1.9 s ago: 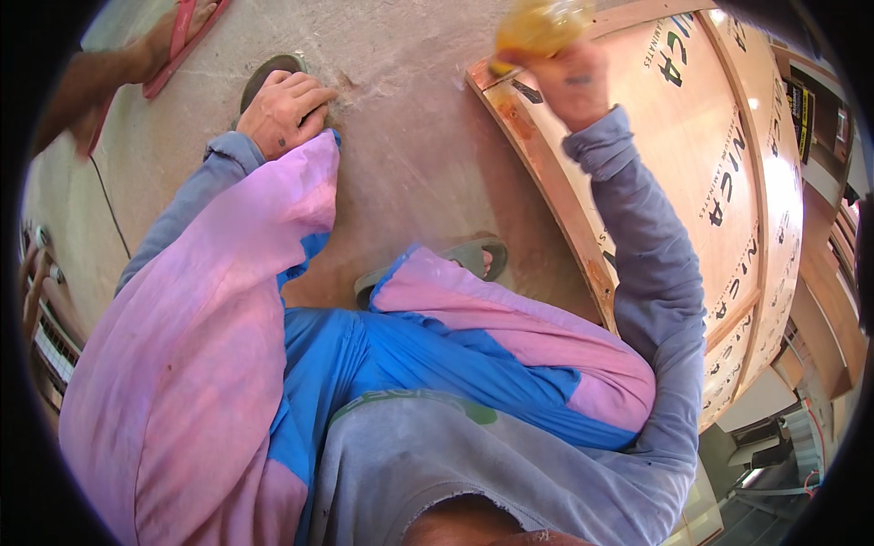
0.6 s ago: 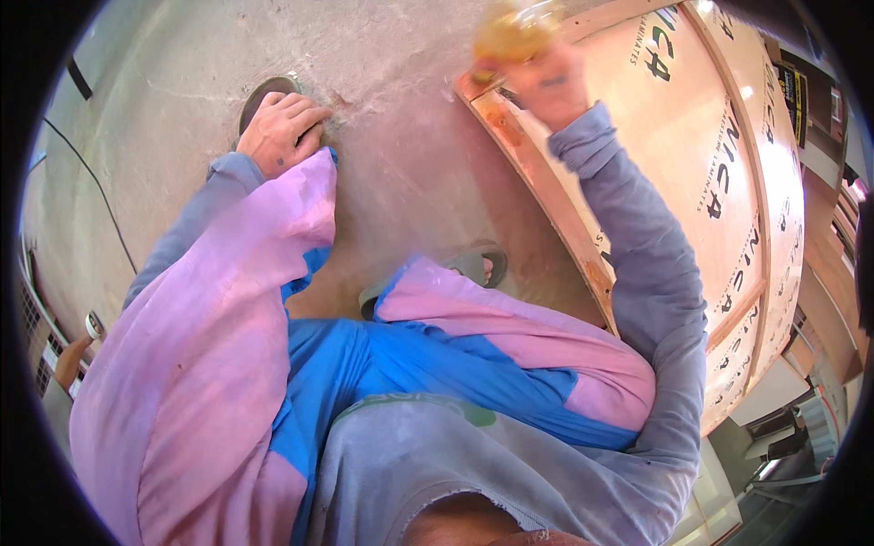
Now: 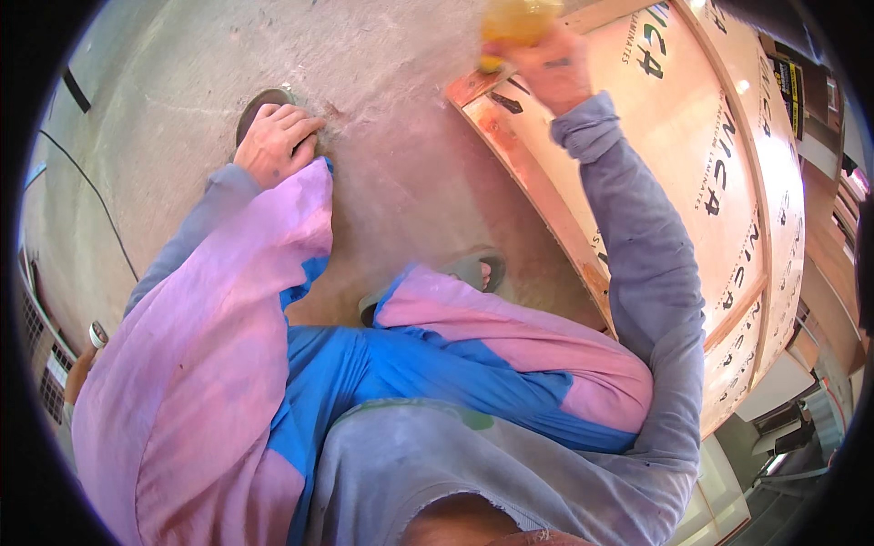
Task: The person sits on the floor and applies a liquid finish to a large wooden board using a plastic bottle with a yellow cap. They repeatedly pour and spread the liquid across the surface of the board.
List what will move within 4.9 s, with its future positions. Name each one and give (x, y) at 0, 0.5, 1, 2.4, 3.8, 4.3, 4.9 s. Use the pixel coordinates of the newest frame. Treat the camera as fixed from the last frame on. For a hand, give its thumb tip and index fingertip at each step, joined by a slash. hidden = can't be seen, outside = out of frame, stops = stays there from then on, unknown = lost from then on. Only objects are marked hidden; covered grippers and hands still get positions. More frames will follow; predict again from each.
clear plastic bottle of amber liquid: (516, 23) (488, 52) (556, 29) (547, 1) outside (616, 110) (656, 345)
left hand: (308, 139)/(318, 125) (309, 138)/(318, 124) (306, 138)/(317, 122) (309, 140)/(319, 125) (313, 140)/(321, 125) (367, 72)/(378, 57) outside/(579, 23)
right hand: (494, 40)/(503, 8) (483, 73)/(474, 39) (521, 52)/(528, 32) (536, 14)/outside outside (646, 103)/(618, 86) (678, 349)/(653, 310)

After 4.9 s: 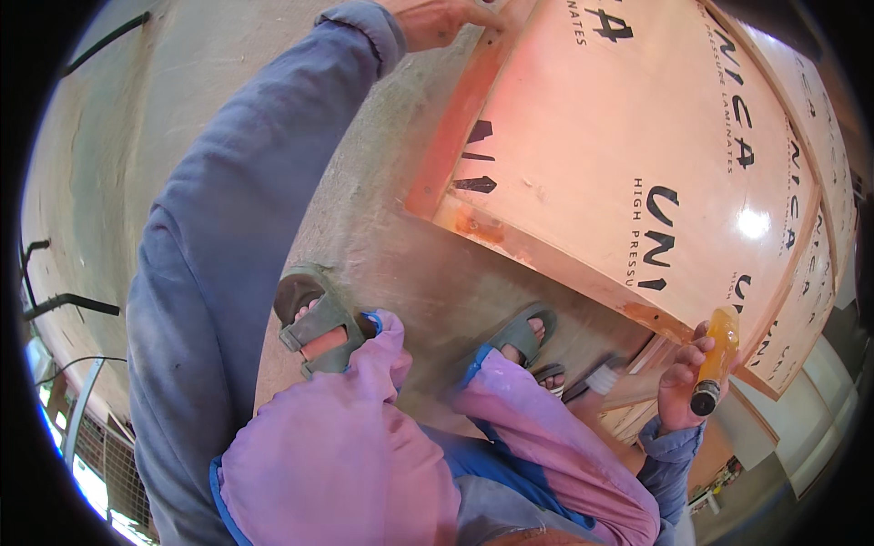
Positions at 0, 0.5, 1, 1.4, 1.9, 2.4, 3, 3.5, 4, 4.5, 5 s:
clear plastic bottle of amber liquid: (716, 355) (718, 347) (713, 354) (708, 348) (678, 276) (735, 220) (497, 123) outside (525, 54) (509, 114) (461, 187)
left hand: (454, 16)/(503, 26) (465, 17)/(503, 26) (451, 18)/(487, 24) (457, 9)/(496, 15) (302, 166)/(291, 163) (331, 273)/(319, 261) (347, 271)/(331, 249) (343, 267)/(329, 244) (347, 269)/(338, 264) (356, 268)/(334, 247) (353, 265)/(335, 244)
right hand: (739, 351)/(706, 320) (741, 344)/(704, 310) (740, 349)/(702, 316) (733, 343)/(698, 313) (707, 280)/(677, 253) (697, 253)/(728, 140) (475, 153)/(463, 140) (475, 30)/(491, 1) (489, 97)/(502, 71) (470, 162)/(472, 129) (436, 223)/(426, 212)

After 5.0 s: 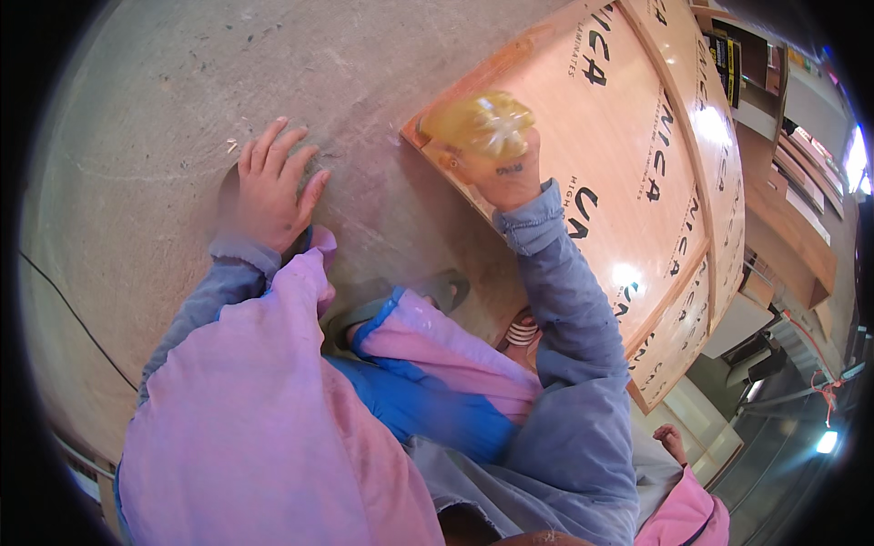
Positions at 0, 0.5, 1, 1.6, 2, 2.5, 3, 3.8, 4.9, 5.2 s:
clear plastic bottle of amber liquid: (478, 126) (565, 262) (503, 286) (555, 307) (515, 301) (562, 313) (598, 351) (502, 273) (562, 268) (585, 304)
left hand: (316, 175)/(311, 148) (312, 179)/(305, 153) (289, 174)/(287, 143) (278, 178)/(283, 147) (286, 172)/(290, 141) (277, 171)/(277, 140) (274, 170)/(273, 141) (278, 172)/(278, 142) stops
right hand: (440, 148)/(440, 135) (539, 262)/(546, 238) (482, 277)/(537, 238) (525, 274)/(560, 265) (500, 277)/(533, 254) (545, 292)/(575, 284) (581, 324)/(607, 333) (494, 256)/(531, 227) (524, 263)/(558, 229) (551, 291)/(591, 270)

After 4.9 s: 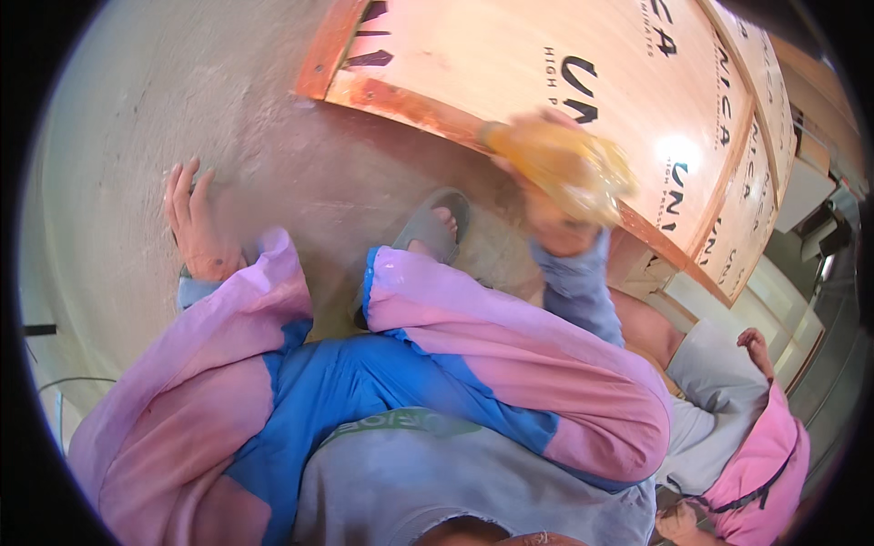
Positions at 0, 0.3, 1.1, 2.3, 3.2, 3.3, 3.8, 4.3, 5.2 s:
clear plastic bottle of amber liquid: (563, 164) (616, 201) (449, 76) (623, 246) (411, 150) (385, 129) (438, 107) (570, 153) (621, 238)
right hand: (508, 172)/(537, 113) (566, 194)/(610, 154) (432, 107)/(415, 56) (576, 221)/(613, 203) (388, 162)/(400, 96) (369, 137)/(365, 85) (409, 135)/(381, 93) (525, 158)/(524, 113) (575, 206)/(607, 190)

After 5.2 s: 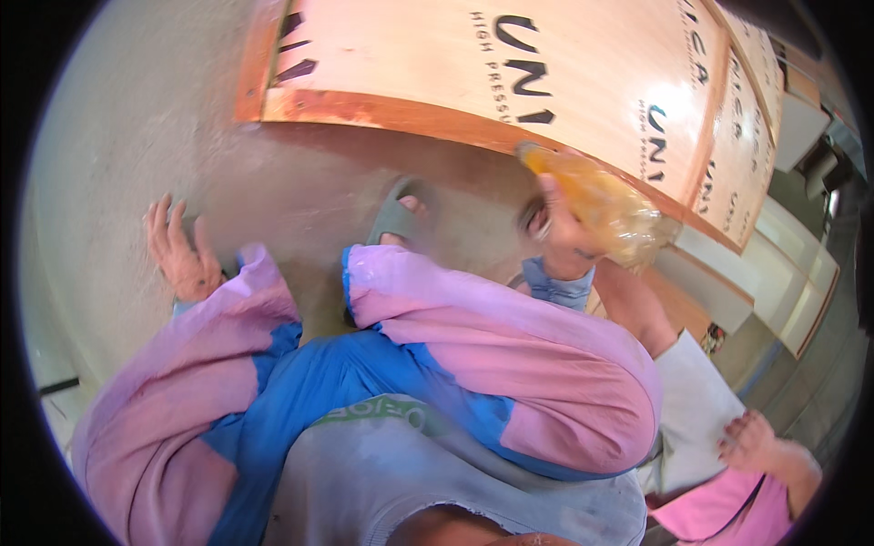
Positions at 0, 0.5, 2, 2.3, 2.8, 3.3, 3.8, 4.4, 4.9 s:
clear plastic bottle of amber liquid: (598, 203) (615, 202) (320, 65) (262, 77) (265, 46) outside (274, 67) (498, 157) (602, 219)
left hand: (197, 221)/(180, 201) (203, 216)/(182, 200) (208, 216)/(186, 201) (210, 216)/(187, 201) (218, 210)/(196, 199) (212, 210)/(192, 196) (200, 219)/(179, 204) (199, 215)/(178, 200) (155, 217)/(138, 200)
right hand: (542, 177)/(575, 154) (561, 189)/(590, 160) (292, 120)/(267, 75) (254, 107)/(242, 94) (266, 77)/(246, 57) outside (288, 125)/(252, 79) (481, 167)/(498, 116) (584, 203)/(619, 189)

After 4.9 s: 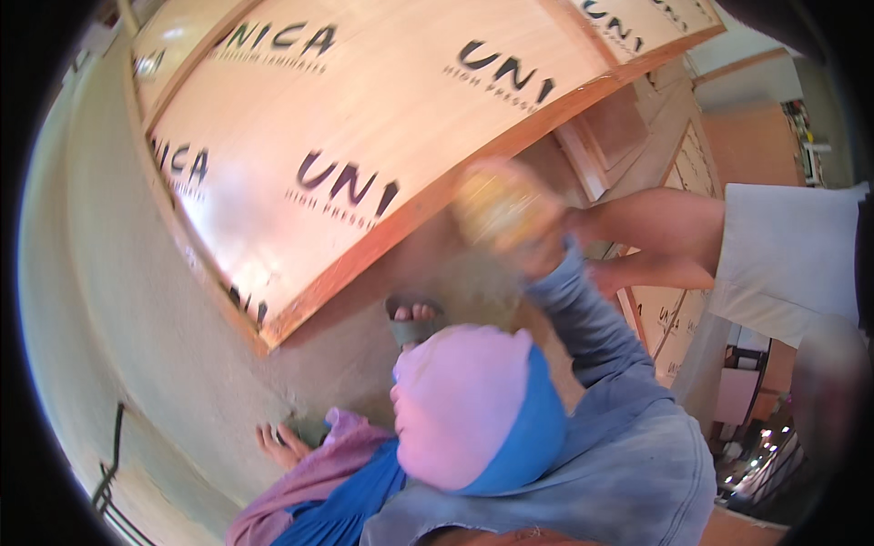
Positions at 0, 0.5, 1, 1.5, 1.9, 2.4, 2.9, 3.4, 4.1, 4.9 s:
clear plastic bottle of amber liquid: (497, 206) (618, 97) (480, 91) (181, 76) (321, 231) (162, 383) (64, 218) (172, 235) (166, 182) (137, 164)
left hand: (272, 431)/(255, 428) (282, 441)/(280, 439) (284, 485)/(280, 481) unknown
right hand: (472, 210)/(476, 173) (576, 108)/(590, 99) (478, 96)/(465, 74) (182, 48)/(169, 37) (320, 202)/(308, 202) (143, 364)/(143, 364) (67, 235)/(67, 212) (182, 264)/(171, 244) (175, 205)/(167, 193) (147, 192)/(143, 172)

